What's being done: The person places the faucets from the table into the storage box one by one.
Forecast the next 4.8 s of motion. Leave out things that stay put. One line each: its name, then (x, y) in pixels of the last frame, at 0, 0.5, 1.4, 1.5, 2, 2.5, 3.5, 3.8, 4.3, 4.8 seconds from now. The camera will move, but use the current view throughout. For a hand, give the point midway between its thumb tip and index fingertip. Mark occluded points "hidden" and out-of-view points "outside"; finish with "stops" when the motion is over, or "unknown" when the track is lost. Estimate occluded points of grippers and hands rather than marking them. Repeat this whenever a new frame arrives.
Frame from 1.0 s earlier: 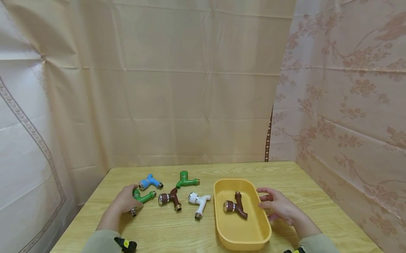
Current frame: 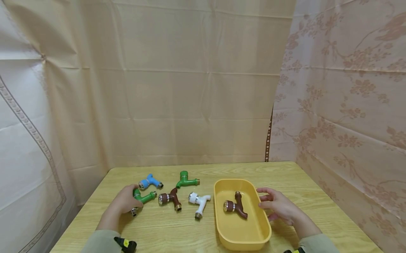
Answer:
green plastic faucet: (142, 199) (142, 198) (143, 189) (144, 188) (146, 187) (150, 187) (160, 182) (164, 181) (172, 180) (180, 181)
left hand: (141, 195) (141, 194) (142, 186) (143, 185) (146, 183) (150, 183) (160, 178) (164, 178) (172, 177) (180, 176)

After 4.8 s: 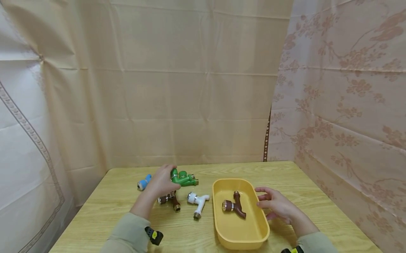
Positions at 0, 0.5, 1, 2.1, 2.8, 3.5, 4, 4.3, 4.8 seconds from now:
green plastic faucet: (179, 181) (188, 181) (197, 180) (221, 183) (232, 187) (234, 191) (234, 193) (232, 198) (230, 198)
left hand: (179, 176) (187, 175) (197, 175) (220, 177) (231, 181) (233, 185) (233, 187) (234, 186) (233, 184)

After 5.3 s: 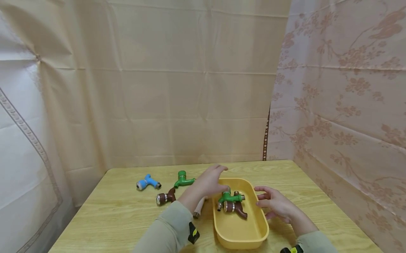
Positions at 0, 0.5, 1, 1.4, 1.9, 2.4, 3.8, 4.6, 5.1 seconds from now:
left hand: (229, 178) (225, 172) (217, 168) (211, 167) (202, 168) (193, 167) (173, 175) (171, 186) (170, 192)

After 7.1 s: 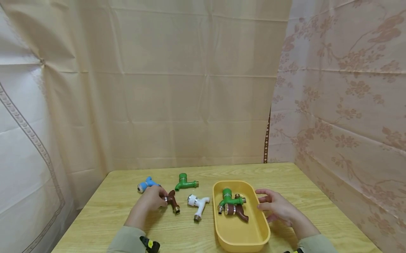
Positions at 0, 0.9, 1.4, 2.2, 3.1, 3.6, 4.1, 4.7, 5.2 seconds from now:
brown plastic faucet: (171, 199) (169, 195) (169, 191) (173, 191) (184, 190) (194, 188) (202, 186) (213, 185) (220, 184)
left hand: (167, 200) (166, 198) (167, 194) (171, 194) (183, 193) (192, 191) (201, 190) (212, 187) (220, 187)

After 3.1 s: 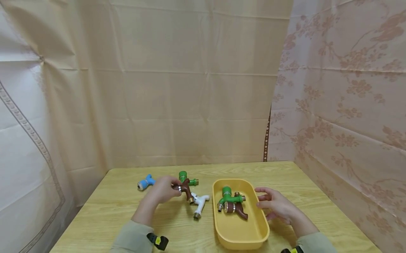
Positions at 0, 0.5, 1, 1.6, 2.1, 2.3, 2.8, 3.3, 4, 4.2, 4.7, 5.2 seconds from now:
brown plastic faucet: (184, 188) (194, 186) (202, 184) (212, 183) (220, 182) (223, 182) (230, 183) (239, 184) (243, 184) (244, 184) (247, 191) (245, 190)
left hand: (183, 191) (192, 189) (200, 188) (212, 186) (219, 185) (222, 185) (229, 187) (238, 187) (242, 188) stops

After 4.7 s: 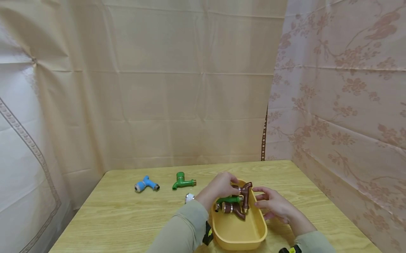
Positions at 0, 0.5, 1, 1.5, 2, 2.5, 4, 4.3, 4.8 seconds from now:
left hand: (240, 189) (240, 188) (240, 186) (238, 182) (232, 178) (224, 175) (187, 166) (178, 165) (167, 166)

